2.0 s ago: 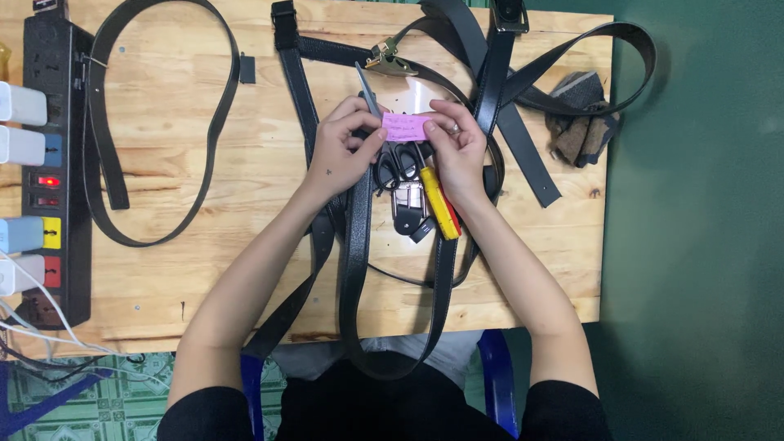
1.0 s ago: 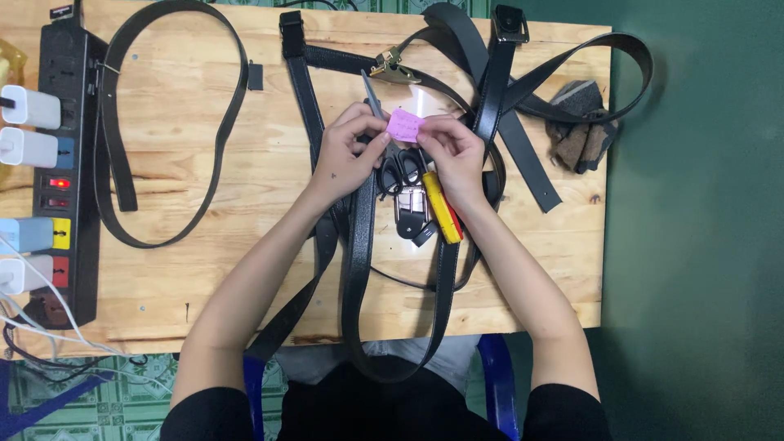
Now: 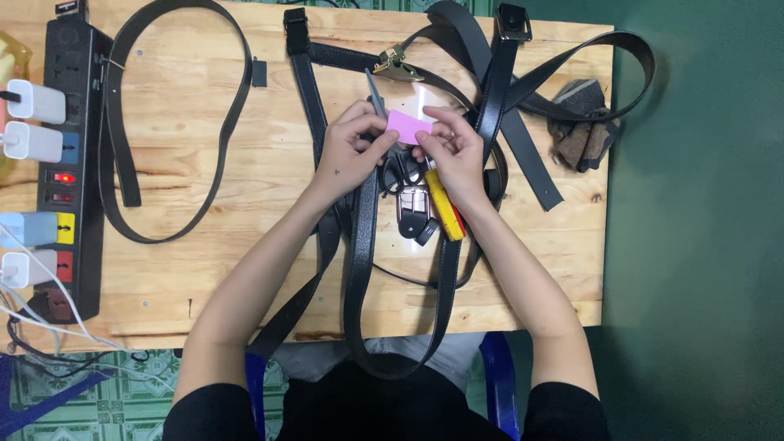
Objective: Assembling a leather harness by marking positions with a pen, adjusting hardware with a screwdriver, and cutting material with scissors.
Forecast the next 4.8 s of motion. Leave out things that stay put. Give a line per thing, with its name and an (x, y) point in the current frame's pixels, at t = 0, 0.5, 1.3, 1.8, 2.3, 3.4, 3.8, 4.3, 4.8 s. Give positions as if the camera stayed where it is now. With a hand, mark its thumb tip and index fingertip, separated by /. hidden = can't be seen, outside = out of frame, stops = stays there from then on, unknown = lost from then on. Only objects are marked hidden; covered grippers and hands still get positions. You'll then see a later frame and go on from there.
small pink paper note: (409, 129) (406, 130) (406, 146) (409, 134) (410, 140) (414, 133) (412, 131) (414, 132) (403, 152)
left hand: (395, 132)/(396, 131) (397, 133)/(395, 133) (396, 135)/(399, 132) (400, 141)/(399, 141) (403, 142)/(399, 146) (405, 150)/(400, 143) (394, 137)/(394, 146) (390, 129)/(390, 141) (397, 137)/(393, 148)
right hand: (419, 134)/(423, 114) (411, 142)/(421, 116) (405, 145)/(407, 137) (425, 140)/(418, 131) (418, 136)/(419, 156) (426, 127)/(424, 149) (406, 143)/(416, 159) (409, 144)/(419, 163) (412, 140)/(413, 159)

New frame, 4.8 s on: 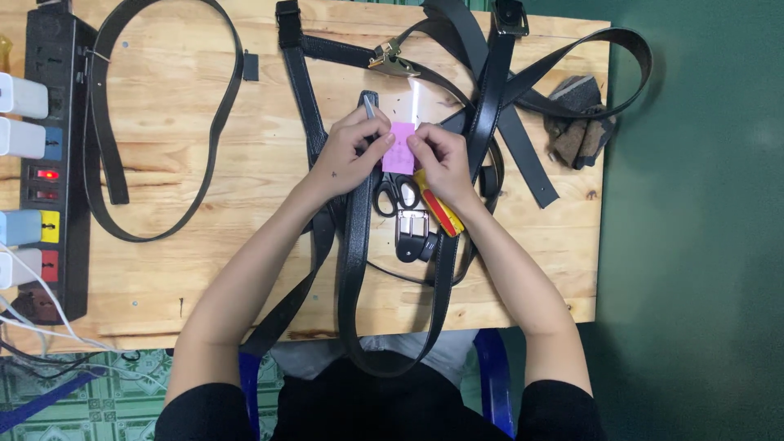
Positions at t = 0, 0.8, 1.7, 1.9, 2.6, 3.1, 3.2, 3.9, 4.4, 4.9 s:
small pink paper note: (399, 148) (397, 153) (410, 144) (405, 146) (405, 134) (404, 143) (399, 146) (398, 142) (400, 130) (400, 131)
left hand: (393, 133)/(389, 145) (400, 146)/(391, 137) (390, 125)/(392, 132) (400, 146)/(394, 144) (397, 132)/(382, 146) (398, 142)/(383, 150) (400, 142)/(380, 150) (397, 143)/(394, 132) (392, 151)/(393, 122) (392, 140)/(396, 126)
right hand: (409, 137)/(409, 156) (406, 137)/(406, 156) (423, 122)/(420, 142) (415, 127)/(413, 139) (408, 138)/(419, 166) (408, 139)/(415, 163) (405, 142)/(412, 166) (403, 138)/(401, 144) (406, 145)/(405, 136) (396, 150)/(421, 111)

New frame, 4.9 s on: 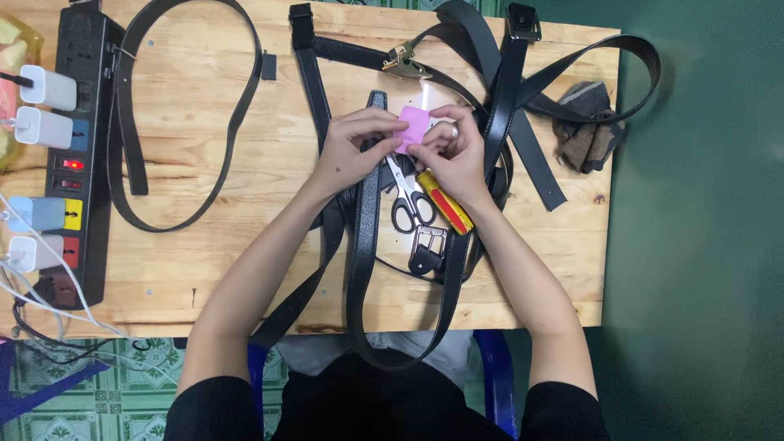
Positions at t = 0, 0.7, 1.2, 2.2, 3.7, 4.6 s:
small pink paper note: (412, 129) (403, 141) (397, 150) (389, 157) (410, 133) (405, 128)
left hand: (405, 137)/(408, 124) (405, 143)/(405, 140) (400, 141)/(395, 125) (388, 126)/(391, 127) (394, 128)/(385, 87) (387, 128)/(378, 89)
right hand: (408, 148)/(433, 110) (411, 141)/(414, 140) (403, 148)/(407, 148) (403, 143)/(405, 151) (413, 147)/(409, 146) (423, 143)/(412, 137)

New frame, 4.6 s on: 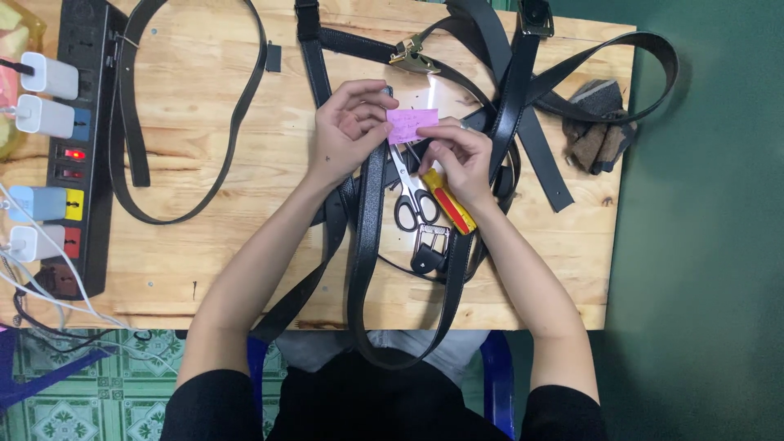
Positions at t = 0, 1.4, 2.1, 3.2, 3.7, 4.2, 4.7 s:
small pink paper note: (412, 125) (262, 102) (186, 160) (182, 170) stops
left hand: (392, 125)/(385, 85) (237, 146)/(248, 152) (198, 207)/(205, 201) (334, 220)/(337, 211) (372, 440)/(373, 415) (345, 376)/(337, 347) (343, 378)/(345, 341)
right hand: (430, 141)/(418, 134) (442, 135)/(439, 146) (430, 140)/(427, 149) (444, 154)/(430, 158) (441, 156)/(426, 159) (436, 153)/(423, 157) (431, 146)/(420, 151)

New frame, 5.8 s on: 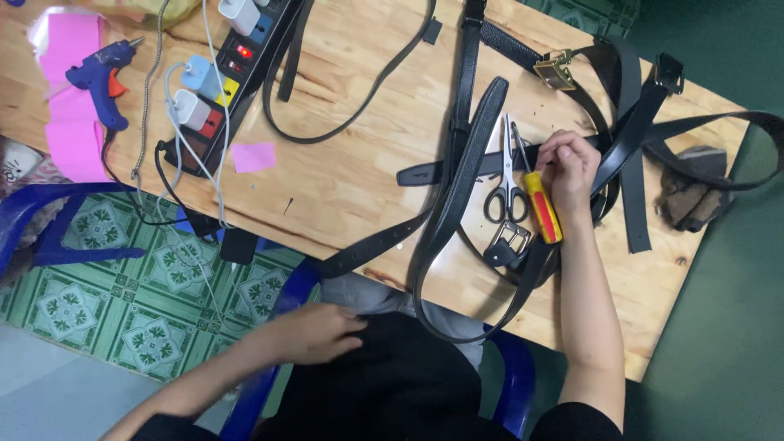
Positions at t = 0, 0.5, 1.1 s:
small pink paper note: (254, 157) (269, 118) (292, 133)
left hand: (360, 339)/(365, 320) (316, 171)/(283, 138) (322, 172)/(296, 134)

